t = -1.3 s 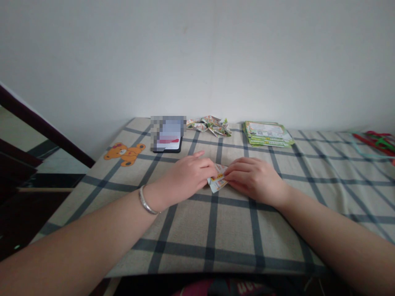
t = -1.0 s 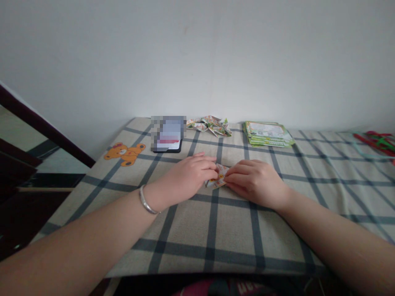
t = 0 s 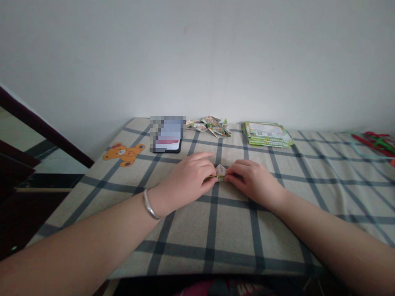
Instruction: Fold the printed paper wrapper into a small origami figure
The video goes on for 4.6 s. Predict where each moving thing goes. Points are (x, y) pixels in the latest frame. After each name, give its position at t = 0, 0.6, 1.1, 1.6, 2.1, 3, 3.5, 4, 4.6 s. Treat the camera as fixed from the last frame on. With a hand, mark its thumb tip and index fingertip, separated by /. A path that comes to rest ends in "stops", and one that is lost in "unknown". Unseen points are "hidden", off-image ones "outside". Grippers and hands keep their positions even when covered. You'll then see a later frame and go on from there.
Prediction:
left hand: (216, 178)/(214, 180) (214, 175)/(215, 173) (216, 178)/(219, 178) (213, 182)/(220, 181) (213, 183)/(219, 181) (205, 180)/(208, 184) (203, 180)/(203, 184) (202, 180)/(200, 186) (209, 181)/(203, 180)
right hand: (227, 176)/(228, 179) (226, 175)/(227, 178) (226, 175)/(226, 178) (226, 174)/(226, 176) (227, 182)/(221, 182) (235, 182)/(229, 184) (243, 183)/(235, 186) (246, 182)/(240, 187) (239, 180)/(234, 175)

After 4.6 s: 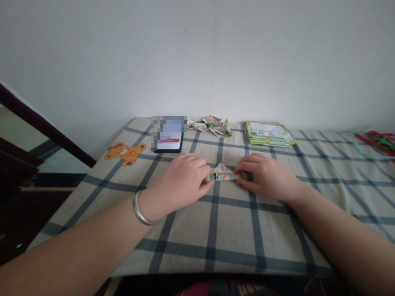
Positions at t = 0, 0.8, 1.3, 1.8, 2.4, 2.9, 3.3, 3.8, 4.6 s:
left hand: (210, 181)/(204, 180) (216, 182)/(220, 170) (213, 176)/(221, 172) (213, 176)/(217, 175) (217, 175)/(215, 177) (217, 172)/(216, 174) (218, 173)/(215, 177) (219, 175)/(217, 180) (221, 177)/(221, 182)
right hand: (239, 179)/(235, 174) (230, 179)/(226, 175) (233, 175)/(227, 172) (232, 176)/(230, 177) (232, 174)/(232, 175) (234, 174)/(231, 171) (233, 174)/(228, 171) (231, 174)/(230, 175) (230, 177)/(230, 179)

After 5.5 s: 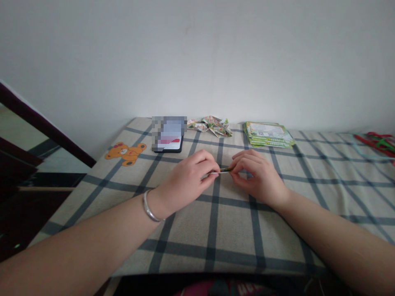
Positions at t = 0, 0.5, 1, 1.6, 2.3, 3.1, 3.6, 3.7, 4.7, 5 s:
folded printed paper wrapper: (223, 170) (222, 170) (221, 164) (219, 162) (220, 169) (221, 172) (222, 168) (222, 168) (225, 170) (225, 173)
left hand: (215, 173)/(217, 175) (214, 173)/(217, 172) (211, 171)/(215, 156) (215, 171)/(218, 172) (213, 171)/(222, 164) (215, 175)/(217, 174) (214, 174)/(217, 171) (214, 175)/(217, 171) (218, 178)/(216, 179) (216, 178)/(216, 179)
right hand: (234, 173)/(235, 177) (232, 172)/(232, 170) (237, 163)/(240, 165) (227, 175)/(222, 172) (225, 185)/(221, 172) (232, 172)/(227, 172) (234, 171)/(232, 170) (234, 172)/(232, 171) (231, 174)/(229, 174) (230, 175)/(229, 176)

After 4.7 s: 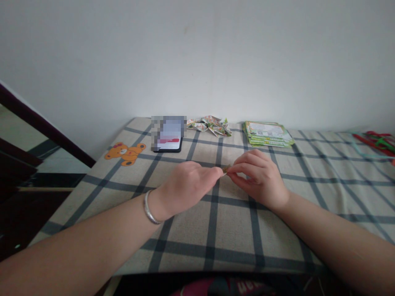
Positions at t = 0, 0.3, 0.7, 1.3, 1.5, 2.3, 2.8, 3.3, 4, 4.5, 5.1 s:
folded printed paper wrapper: (225, 170) (224, 173) (225, 173) (224, 171) (225, 170) (222, 173) (219, 166) (222, 163) (216, 170) (219, 173) (220, 175)
left hand: (218, 178)/(216, 179) (216, 178)/(215, 179) (216, 175)/(217, 176) (218, 175)/(215, 175) (217, 174)/(217, 175) (217, 176)/(214, 174) (212, 170)/(206, 171) (208, 167)/(207, 170) (213, 171)/(211, 169) (218, 175)/(215, 176) (219, 175)/(216, 177)
right hand: (230, 174)/(229, 174) (229, 175)/(229, 176) (231, 172)/(233, 174) (231, 171)/(236, 172) (229, 172)/(231, 168) (229, 176)/(227, 176) (233, 171)/(234, 173) (235, 168)/(237, 172) (229, 176)/(232, 180) (228, 172)/(227, 178) (228, 178)/(226, 179)

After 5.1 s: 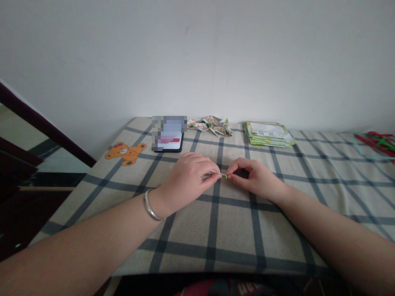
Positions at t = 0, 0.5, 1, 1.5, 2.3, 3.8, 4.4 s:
left hand: (220, 175)/(217, 177) (222, 176)/(220, 178) (220, 175)/(220, 180) (218, 172)/(217, 175) (212, 166)/(216, 165) (217, 174)/(218, 175) (218, 174)/(217, 178)
right hand: (229, 178)/(227, 178) (231, 177)/(232, 180) (230, 180)/(228, 182) (232, 173)/(230, 174) (231, 172)/(228, 170) (229, 173)/(229, 174) (227, 174)/(226, 176)

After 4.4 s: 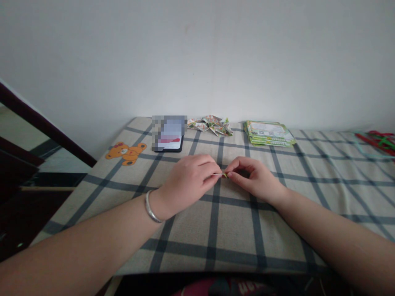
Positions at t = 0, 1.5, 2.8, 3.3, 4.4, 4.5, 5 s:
folded printed paper wrapper: (223, 174) (219, 169) (227, 182) (227, 178) (221, 174) stops
left hand: (219, 174)/(217, 178) (216, 167)/(218, 168) (216, 170)/(221, 167) (218, 174)/(218, 170) (220, 175)/(221, 165) (221, 180)/(221, 164) (220, 180)/(222, 159)
right hand: (228, 174)/(227, 175) (232, 173)/(231, 174) (229, 168)/(228, 165) (230, 170)/(227, 167) (225, 177)/(224, 166) stops

